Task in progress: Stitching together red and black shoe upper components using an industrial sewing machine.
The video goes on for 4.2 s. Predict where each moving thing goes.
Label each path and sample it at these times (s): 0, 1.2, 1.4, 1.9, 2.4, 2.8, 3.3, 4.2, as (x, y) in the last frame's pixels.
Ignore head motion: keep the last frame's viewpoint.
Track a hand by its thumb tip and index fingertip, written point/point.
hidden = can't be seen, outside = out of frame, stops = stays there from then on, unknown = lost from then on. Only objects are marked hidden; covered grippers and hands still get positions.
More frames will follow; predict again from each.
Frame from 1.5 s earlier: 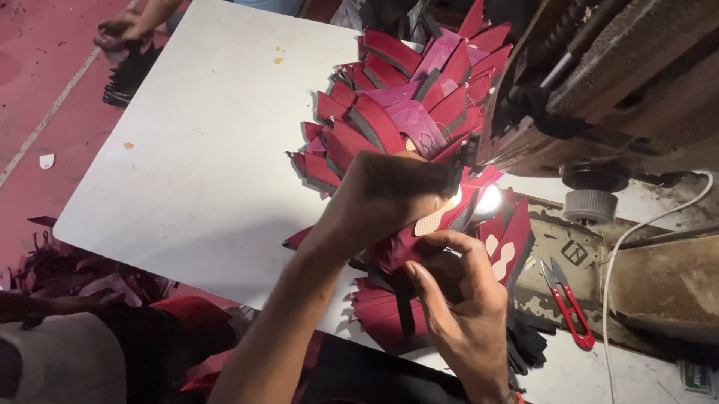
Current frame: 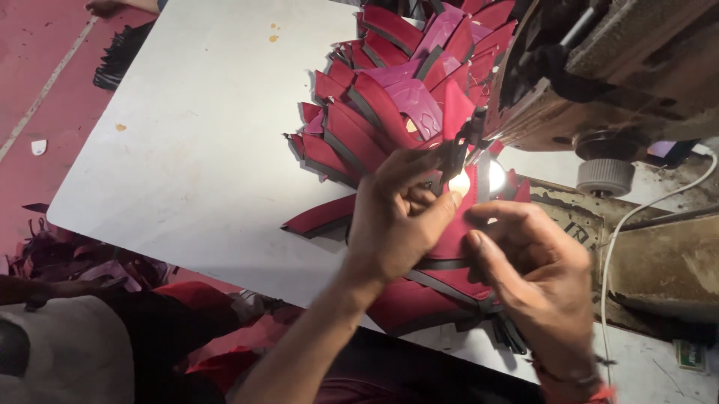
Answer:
red and black shoe upper: (452, 222) (443, 196) (446, 196) (455, 173) (432, 181) (420, 197) (431, 204) (427, 182)
left hand: (452, 199)/(465, 157) (434, 166)/(435, 100) (432, 169)/(438, 104) (432, 133)/(445, 142) (406, 177)/(410, 177) (404, 186)/(413, 178) (428, 197)/(428, 184) (425, 174)/(433, 109)
right hand: (469, 247)/(472, 215) (489, 194)/(476, 173) (491, 196)/(476, 173) (441, 239)/(446, 188) (466, 220)/(448, 178) (448, 224)/(448, 180) (443, 258)/(454, 206) (441, 231)/(438, 202)

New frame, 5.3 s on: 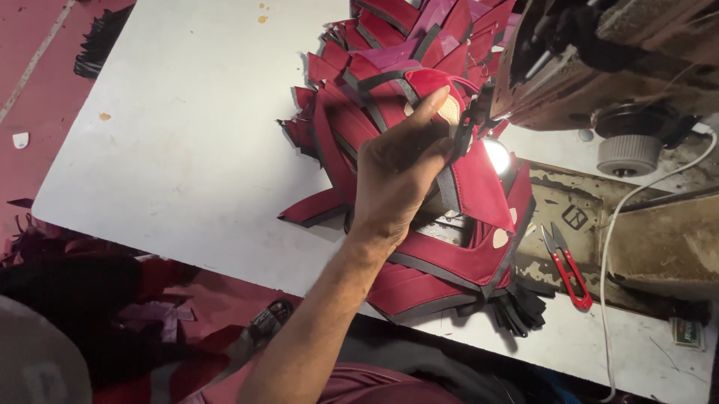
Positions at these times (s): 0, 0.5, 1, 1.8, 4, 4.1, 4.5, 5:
red and black shoe upper: (461, 163) (475, 162) (494, 162) (447, 205) (345, 130) stops
red and black shoe upper: (474, 264) (474, 264) (474, 264) (474, 264) (474, 264) (572, 313) (596, 353) outside
left hand: (456, 150)/(446, 95) (465, 149)/(459, 93) (505, 50)/(512, 31) (440, 175)/(441, 147) (432, 212)/(446, 203) (477, 292)/(485, 275) (496, 353)/(512, 334) (471, 294)/(458, 247)

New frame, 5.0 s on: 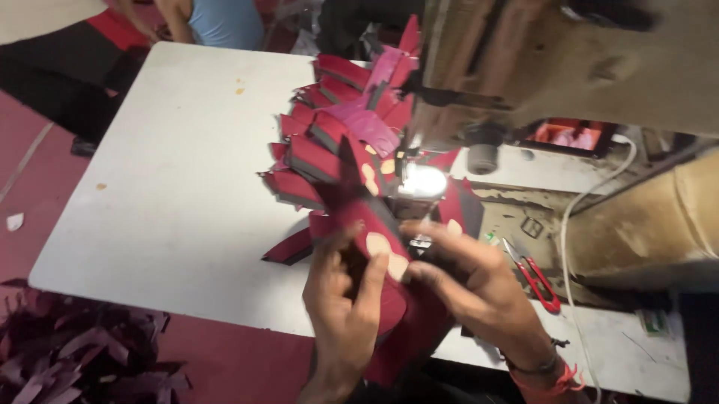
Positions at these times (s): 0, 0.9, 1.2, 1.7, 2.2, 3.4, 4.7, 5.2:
red and black shoe upper: (382, 269) (371, 224) (361, 216) (363, 209) (380, 229) (374, 213) (395, 206) (402, 201)
left hand: (382, 266)/(363, 229) (371, 190)/(376, 169) (362, 187)/(366, 172) (341, 204)/(348, 176) (355, 215)/(350, 186) (359, 195)/(360, 138) (370, 183)/(354, 143) (372, 173)/(363, 127)
right hand: (418, 276)/(404, 237) (358, 264)/(370, 226) (333, 255)/(350, 221) (327, 243)/(340, 212) (375, 258)/(369, 218) (367, 228)/(360, 210) unknown

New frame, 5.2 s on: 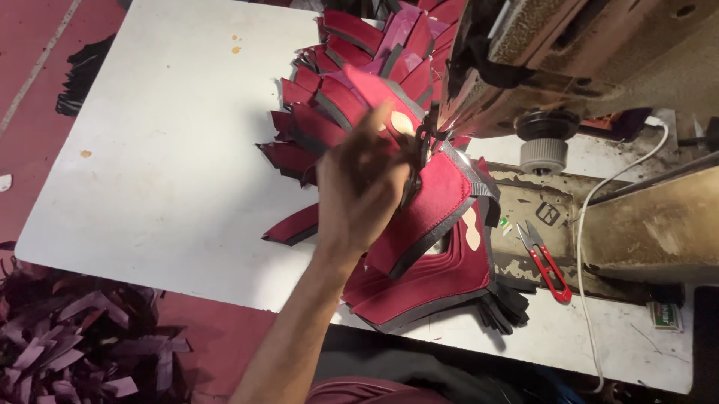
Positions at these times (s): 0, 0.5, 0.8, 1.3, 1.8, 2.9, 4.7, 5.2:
red and black shoe upper: (433, 189) (434, 171) (412, 186) (389, 206) (416, 203) (407, 183) (403, 188) (414, 198)
left hand: (410, 159)/(403, 101) (396, 181)/(400, 176) (380, 193)/(389, 186) (379, 192)/(393, 184) (410, 200)/(405, 188) (394, 174)/(391, 125) (394, 82)/(430, 93) (393, 175)/(382, 144)

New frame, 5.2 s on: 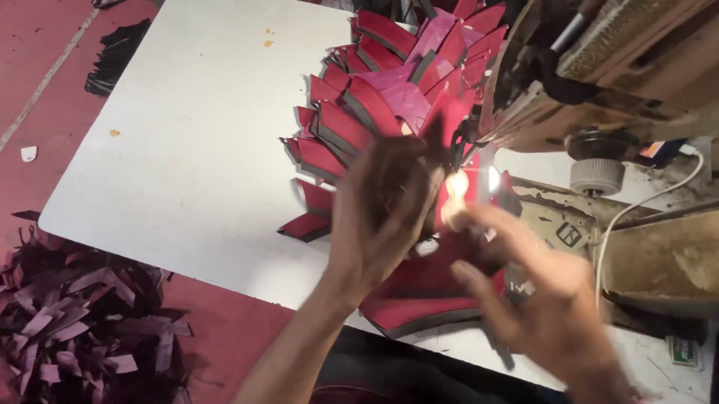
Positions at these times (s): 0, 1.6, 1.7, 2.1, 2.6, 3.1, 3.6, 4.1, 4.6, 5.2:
red and black shoe upper: (452, 196) (468, 170) (469, 163) (380, 173) (287, 166) stops
red and black shoe upper: (449, 281) (449, 281) (449, 281) (449, 281) (449, 281) (481, 310) (504, 343) (415, 245) (399, 219) (375, 212)
left hand: (434, 171)/(426, 140) (459, 187)/(457, 137) (456, 184)/(455, 137) (429, 143)/(452, 120) (447, 273)/(449, 260) (455, 329)/(461, 298) outside/(476, 376) (416, 226)/(407, 184) (408, 198)/(425, 170) (402, 193)/(421, 164)

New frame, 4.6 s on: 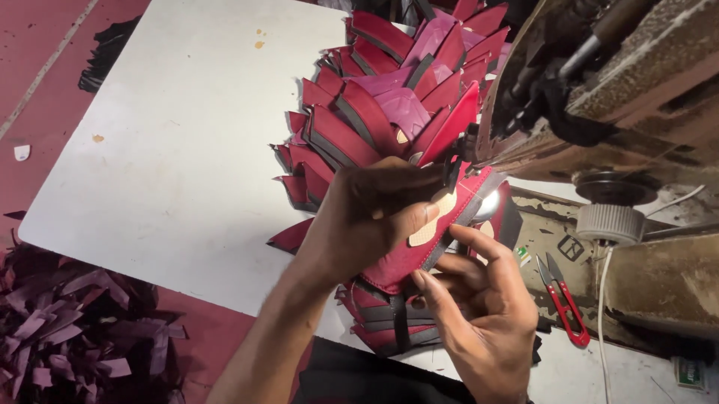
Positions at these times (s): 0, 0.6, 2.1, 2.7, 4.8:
red and black shoe upper: (421, 236) (408, 225) (425, 217) (441, 222) (478, 196)
left hand: (427, 211)/(445, 182) (420, 205)/(441, 176) (422, 206)/(435, 150) (427, 203)/(427, 142) (460, 162)/(453, 164)
right hand: (421, 285)/(454, 233) (372, 277)/(418, 225) (411, 256)/(413, 239) (476, 243)/(460, 217) unknown

